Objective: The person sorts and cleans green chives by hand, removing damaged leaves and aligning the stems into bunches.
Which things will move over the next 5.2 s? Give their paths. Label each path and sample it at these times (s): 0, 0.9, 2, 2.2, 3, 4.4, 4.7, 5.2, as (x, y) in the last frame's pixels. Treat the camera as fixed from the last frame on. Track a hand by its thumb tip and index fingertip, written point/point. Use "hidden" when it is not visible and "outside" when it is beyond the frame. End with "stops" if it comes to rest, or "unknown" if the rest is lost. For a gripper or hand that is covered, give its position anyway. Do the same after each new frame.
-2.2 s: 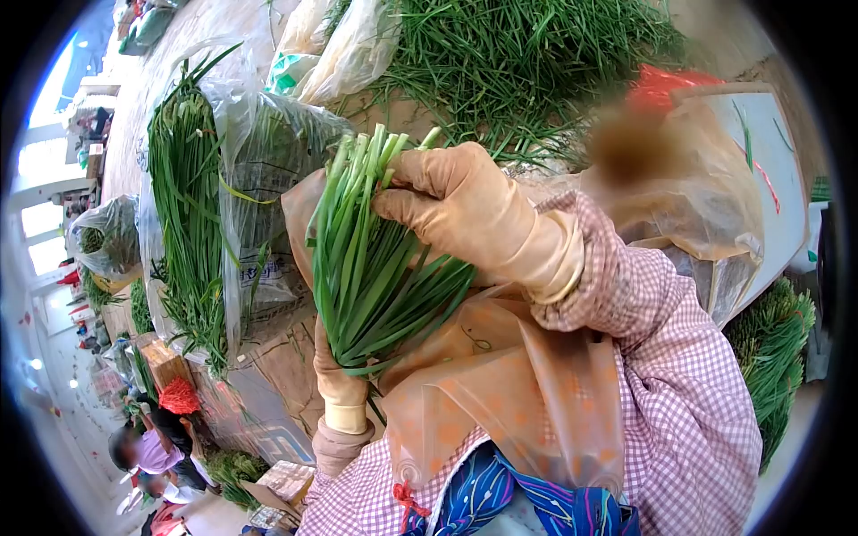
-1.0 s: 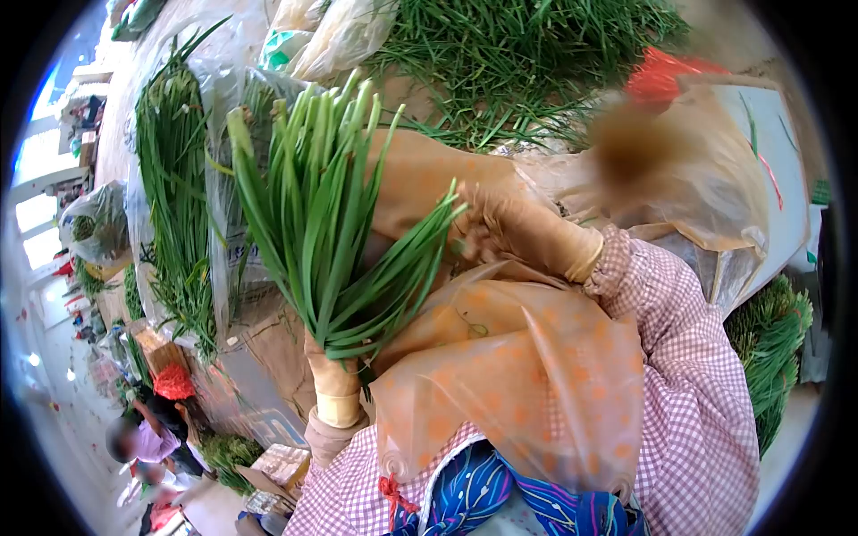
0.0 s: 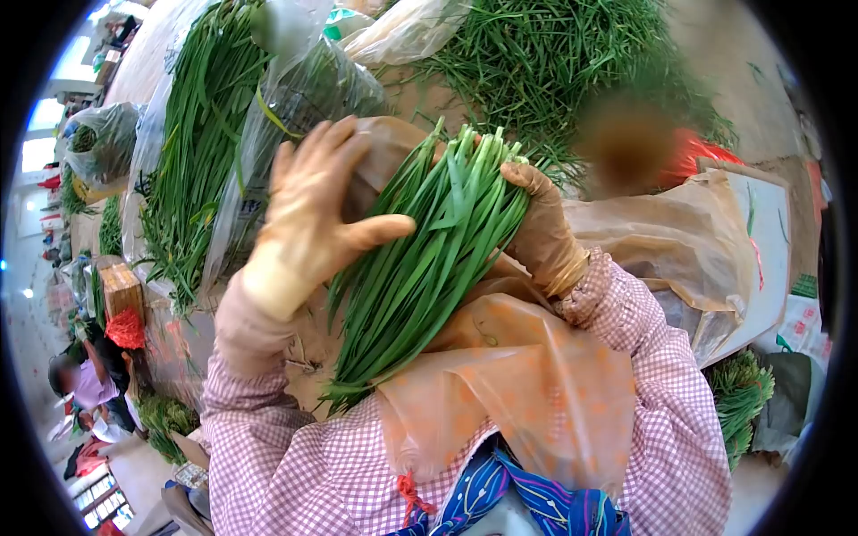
bunch of green chives: (429, 255) (479, 260) (435, 291) (439, 292) (459, 284) (523, 205) (521, 209) (511, 222)
left hand: (410, 229)/(364, 141) (480, 207)/(502, 195) (457, 234)/(481, 221) (469, 231)/(485, 229) (460, 237)/(492, 226) (471, 324)/(447, 312) (474, 316)/(465, 311) (437, 356)/(436, 341)
right hand: (507, 157)/(466, 146) (648, 111)/(584, 84) (488, 225)/(459, 161) (483, 234)/(473, 172) (625, 156)/(599, 139) (672, 131)/(663, 117) (670, 135)/(659, 121) (661, 139)/(652, 123)

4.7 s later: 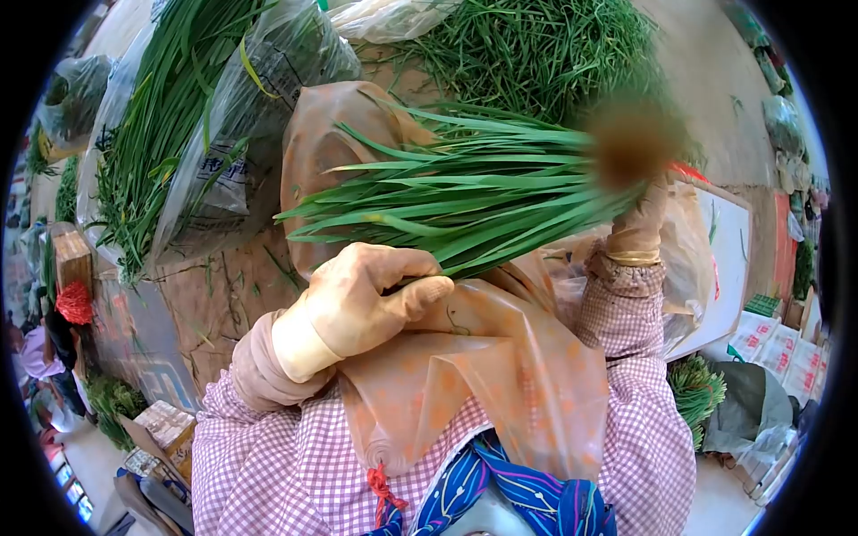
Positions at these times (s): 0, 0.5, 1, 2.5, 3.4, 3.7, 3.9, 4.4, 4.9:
bunch of green chives: (489, 194) (479, 206) (479, 204) (476, 174) (447, 34) (448, 60) (439, 78) (439, 95) (470, 98)
left hand: (446, 292)/(434, 288) (421, 327)/(416, 312) (388, 226)/(361, 197) (462, 333)/(481, 316) (556, 157)/(566, 125) (495, 177)/(523, 134) (487, 188)/(500, 148) (476, 183)/(466, 133) (478, 189)/(469, 142)
right hand: (648, 143)/(639, 129) (640, 145)/(632, 129) (637, 150)/(630, 141) (625, 156)/(619, 154) (556, 190)/(570, 152) (501, 228)/(501, 165) (484, 211)/(505, 164) (490, 200)/(493, 166) (478, 207)/(481, 163)

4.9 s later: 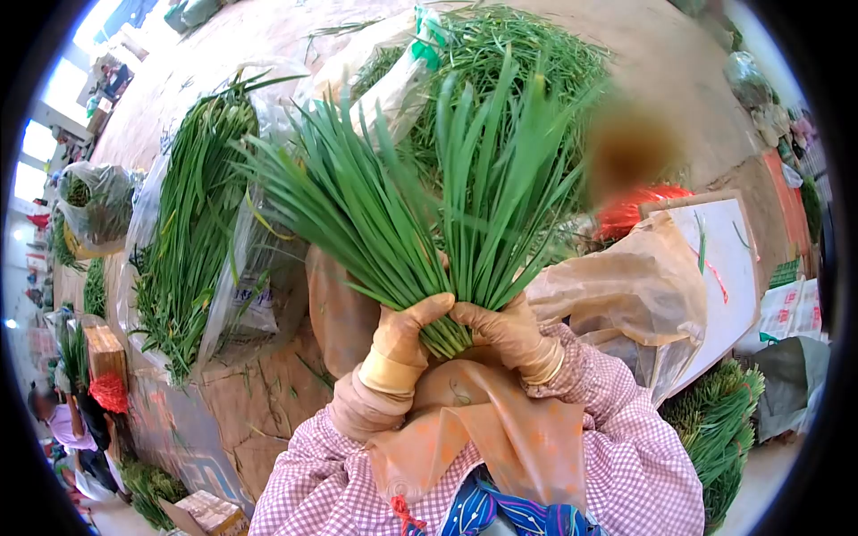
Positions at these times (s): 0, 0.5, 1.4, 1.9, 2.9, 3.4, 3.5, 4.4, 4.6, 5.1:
bunch of green chives: (429, 221) (428, 216) (427, 196) (460, 201) (451, 204) (449, 194) (450, 198) (451, 200) (462, 201) (468, 204)
left hand: (447, 297)/(437, 257) (446, 315)/(462, 281) (461, 353)/(477, 321) (476, 352)/(481, 326) (464, 328)/(460, 291) (465, 322)/(456, 289) (464, 321)/(455, 291) (462, 339)/(468, 289) (464, 349)/(477, 301) (460, 371)/(473, 314)
right hand: (452, 309)/(451, 271) (457, 328)/(450, 277) (435, 372)/(432, 355) (651, 238)/(628, 231) (609, 230)/(614, 177) (657, 184)/(653, 186) (677, 176)/(673, 170) (583, 296)/(592, 217) (549, 301)/(558, 229) (638, 149)/(621, 136)

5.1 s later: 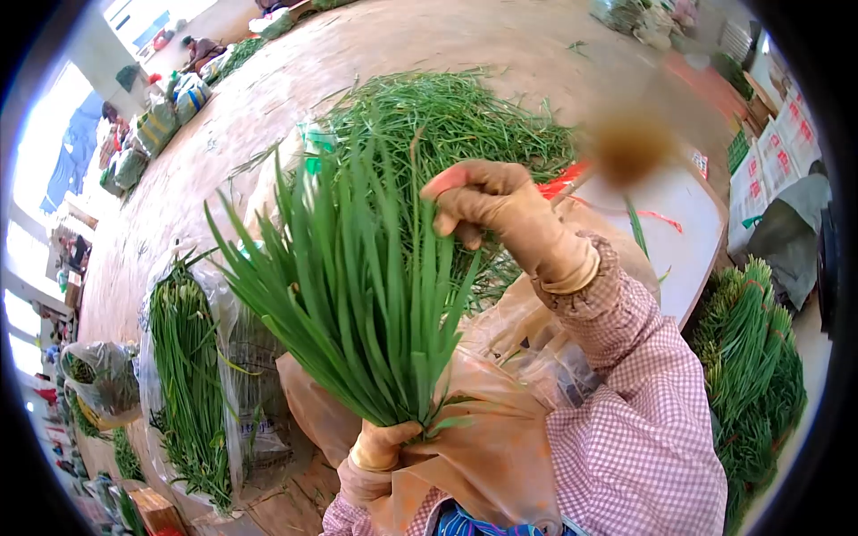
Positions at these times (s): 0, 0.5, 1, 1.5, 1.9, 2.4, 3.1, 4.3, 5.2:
bunch of green chives: (369, 301) (370, 300) (339, 364) (322, 398) (326, 414) (335, 424) (335, 422) (332, 413) (344, 421)
left hand: (417, 432)/(416, 382) (424, 428)/(418, 371) (345, 481)/(347, 417) (346, 485)/(356, 446) (327, 483)/(369, 458) (364, 492)/(375, 450) (333, 478)/(371, 462) (364, 493)/(374, 457) (362, 491)/(368, 446)
right hand: (446, 198)/(430, 195) (452, 221)/(434, 224) (451, 287)/(456, 287) (379, 457)/(348, 443) (391, 458)/(376, 435) (316, 383)/(307, 372) (349, 385)/(330, 385) (362, 446)/(350, 441) (332, 379)/(325, 369)

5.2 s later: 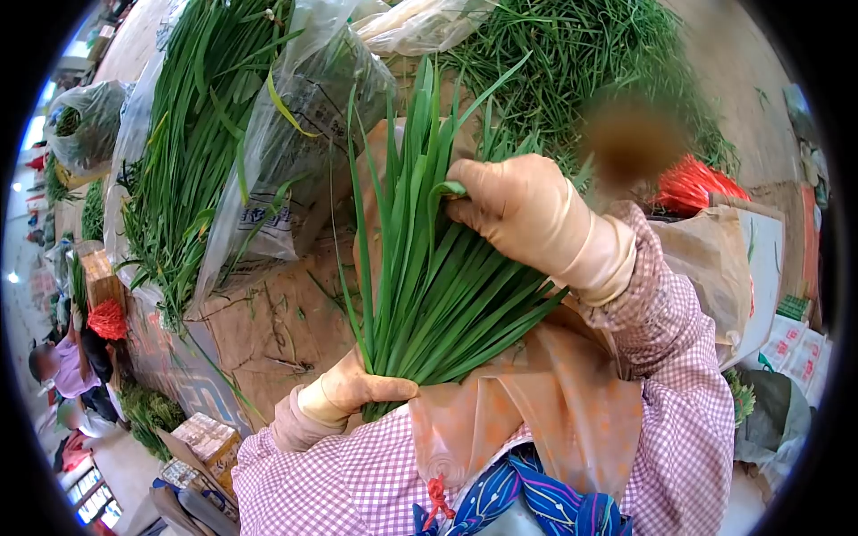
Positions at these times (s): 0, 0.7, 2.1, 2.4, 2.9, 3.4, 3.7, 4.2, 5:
bunch of green chives: (426, 268) (449, 254) (455, 258) (456, 259) (455, 242) (439, 216) (430, 215) (426, 230) (515, 265)
left hand: (416, 392)/(437, 316) (424, 414)/(445, 344) (405, 405)/(429, 336) (409, 405)/(437, 340) (388, 394)/(418, 325) (384, 367)/(411, 300) (385, 375)/(416, 307) (384, 373)/(405, 307) (376, 318)/(415, 256)
right hand: (462, 205)/(458, 184) (583, 165)/(579, 149) (550, 84)/(527, 78) (486, 110)/(474, 109) (549, 231)/(521, 188) (695, 116)/(691, 100) (568, 207)/(568, 188) (525, 187)/(525, 169) (712, 142)/(709, 134)

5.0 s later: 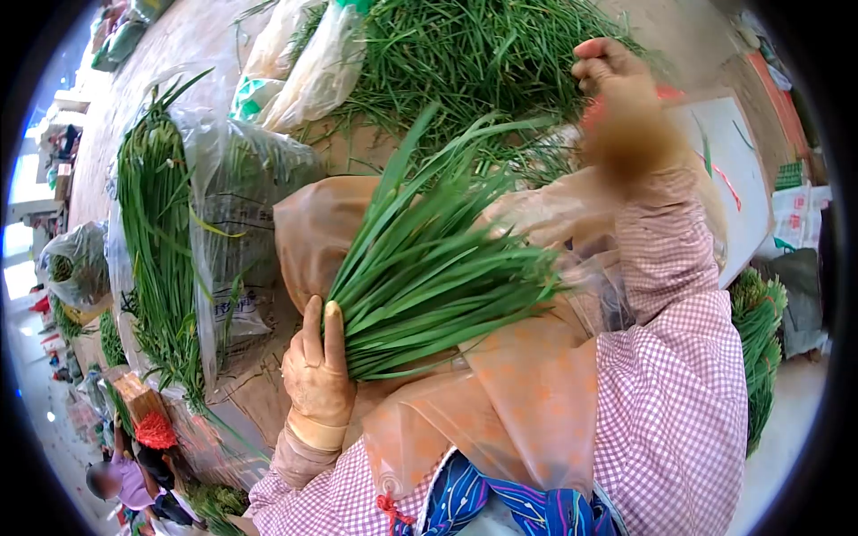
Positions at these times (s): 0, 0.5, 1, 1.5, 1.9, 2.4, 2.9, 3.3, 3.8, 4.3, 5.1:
bunch of green chives: (429, 275) (428, 269) (427, 278) (431, 275) (434, 274) (425, 281) (426, 291) (403, 296) (333, 288) (310, 306) (347, 269)
left hand: (332, 358)/(327, 302) (342, 349)/(326, 303) (336, 345)/(339, 306) (340, 347)/(337, 305) (345, 347)/(334, 304) (342, 346)/(339, 305) (342, 343)/(347, 302) (341, 339)/(351, 298) (328, 345)/(323, 309) (309, 340)/(287, 273) (320, 289)/(335, 151)
right hand: (581, 58)/(574, 52) (647, 106)/(625, 98) (441, 191)/(446, 174) (496, 89)/(492, 104) (490, 186)/(487, 174) (468, 211)/(463, 192) (421, 174)/(420, 159) (425, 115)/(434, 105) (386, 322)/(387, 257) (369, 333)/(373, 294) (440, 278)/(411, 177)

